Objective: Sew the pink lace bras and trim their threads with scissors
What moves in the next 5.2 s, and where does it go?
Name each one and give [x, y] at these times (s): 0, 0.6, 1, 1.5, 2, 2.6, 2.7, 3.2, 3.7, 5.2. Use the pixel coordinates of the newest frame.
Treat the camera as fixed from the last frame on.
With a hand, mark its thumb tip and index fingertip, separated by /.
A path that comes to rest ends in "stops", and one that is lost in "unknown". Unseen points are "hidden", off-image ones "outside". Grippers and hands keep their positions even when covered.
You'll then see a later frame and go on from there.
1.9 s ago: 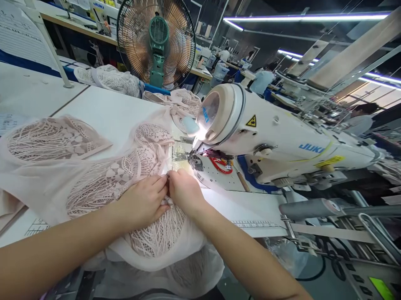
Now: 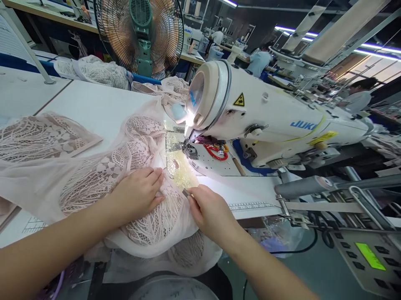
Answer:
pink lace bra: [125, 202] [110, 205] [107, 203] [109, 202] [110, 201] [109, 203] [109, 201] [111, 199] [96, 192] [94, 191]
small flat metal gauge: [186, 193] [170, 187] [162, 184] [175, 196] [184, 201] [175, 199] [179, 202] [183, 203] [193, 206] [167, 190]
left hand: [163, 195]/[164, 177] [155, 206]/[163, 192] [159, 224]/[164, 199] [157, 228]/[167, 198] [157, 226]/[166, 198] [163, 231]/[175, 207] [163, 232]/[175, 207] [162, 230]/[174, 208] [156, 209]/[162, 194] [167, 225]/[171, 198]
right hand: [191, 198]/[189, 204] [175, 192]/[173, 196] [169, 191]/[167, 194] [182, 203]/[178, 204] [191, 209]/[186, 208] [182, 206]/[177, 204] [187, 210]/[182, 209] [192, 212]/[186, 213] [198, 209]/[196, 214] [176, 196]/[171, 198]

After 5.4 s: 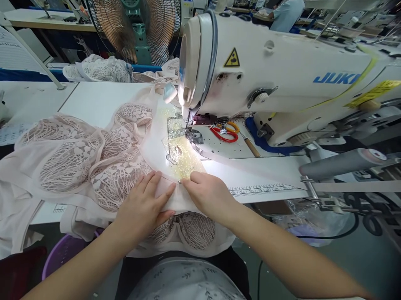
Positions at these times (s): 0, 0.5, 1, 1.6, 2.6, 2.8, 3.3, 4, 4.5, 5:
pink lace bra: [101, 179] [100, 181] [105, 179] [108, 179] [120, 179] [119, 179] [127, 178] [128, 181] [125, 183] [111, 186]
small flat metal gauge: [181, 182] [188, 185] [191, 186] [206, 189] [224, 194] [219, 192] [235, 199] [233, 198] [232, 196] [239, 195]
left hand: [171, 208]/[173, 185] [183, 210]/[177, 188] [186, 215]/[189, 192] [203, 223]/[198, 195] [217, 227]/[212, 199] [216, 225]/[217, 201] [215, 222]/[221, 201] [214, 224]/[221, 201] [211, 223]/[221, 200] [213, 229]/[218, 206]
right hand: [191, 186]/[186, 189] [195, 186]/[187, 184] [196, 190]/[192, 193] [210, 192]/[202, 191] [226, 196]/[218, 197] [220, 195]/[211, 195] [240, 203]/[231, 206] [238, 200]/[227, 201] [233, 198]/[222, 198] [237, 198]/[227, 196]

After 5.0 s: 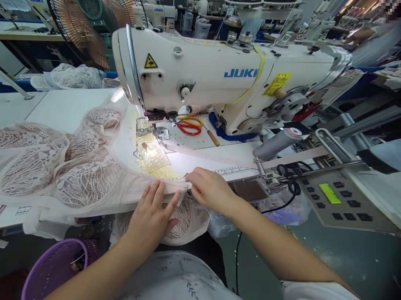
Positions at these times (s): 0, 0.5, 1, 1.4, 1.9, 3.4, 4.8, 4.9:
pink lace bra: [69, 182] [64, 184] [89, 181] [94, 179] [90, 177] [108, 166] [116, 171] [117, 171]
small flat metal gauge: [187, 178] [167, 174] [190, 173] [211, 172] [241, 171] [199, 139] stops
left hand: [176, 213]/[178, 192] [162, 203]/[167, 193] [148, 227]/[159, 215] [144, 191]/[147, 179] [142, 192]/[149, 180] [146, 151]/[150, 146] [152, 155]/[152, 148] [151, 156]/[152, 149]
right hand: [193, 183]/[186, 182] [171, 181]/[172, 185] [178, 155]/[184, 160] [158, 182]/[160, 185] [231, 168]/[232, 174] [157, 166]/[151, 157] [163, 164]/[158, 161] [163, 164]/[158, 160]

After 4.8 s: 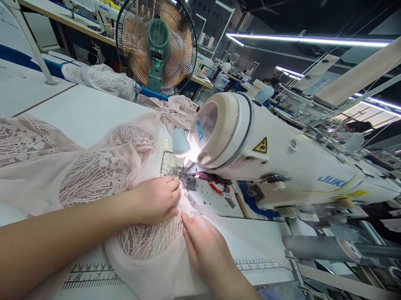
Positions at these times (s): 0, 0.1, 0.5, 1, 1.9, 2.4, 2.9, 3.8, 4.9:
pink lace bra: [122, 218] [123, 218] [123, 217] [122, 213] [123, 216] [123, 216] [126, 208] [128, 203] [139, 175]
left hand: [177, 211]/[177, 196] [176, 212]/[176, 197] [178, 210]/[179, 192] [178, 208]/[180, 191] [178, 208]/[179, 191] [178, 206]/[180, 188] [181, 257]/[184, 226] [175, 234]/[183, 230] [178, 197]/[179, 194]
right hand: [188, 229]/[179, 217] [188, 229]/[180, 217] [191, 224]/[182, 217] [190, 224]/[182, 212] [190, 222]/[183, 216] [191, 220]/[184, 217] [192, 226]/[188, 212] [190, 227]/[187, 212] [192, 228]/[183, 228]

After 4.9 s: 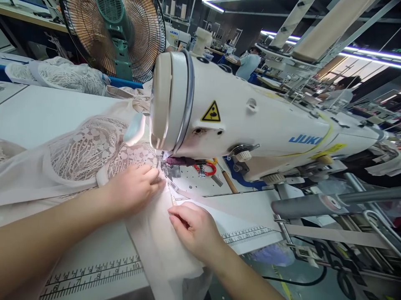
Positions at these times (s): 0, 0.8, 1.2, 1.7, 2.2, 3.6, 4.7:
pink lace bra: [110, 175] [117, 169] [115, 167] [118, 158] [117, 157] [115, 146] [115, 141]
left hand: [157, 189]/[160, 185] [154, 214]/[156, 202] [154, 211]/[156, 192] [145, 196]/[152, 182] [167, 251]/[171, 229] [142, 227]/[163, 219] [138, 182]/[156, 186]
right hand: [175, 216]/[167, 218] [176, 215]/[169, 220] [176, 215]/[169, 219] [176, 215]/[169, 220] [190, 228]/[177, 225] [188, 217]/[169, 212] [185, 209]/[165, 182]

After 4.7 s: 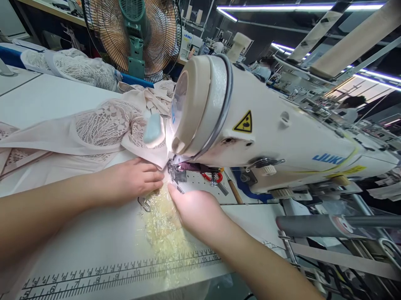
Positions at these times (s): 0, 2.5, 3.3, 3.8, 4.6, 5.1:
pink lace bra: [125, 137] [94, 129] outside outside outside outside
red and orange scissors: [212, 177] [217, 189] outside outside outside outside
left hand: [145, 183]/[162, 188] [116, 113]/[123, 116] outside outside outside outside
right hand: [190, 215]/[171, 184] [213, 187]/[216, 185] outside outside outside outside

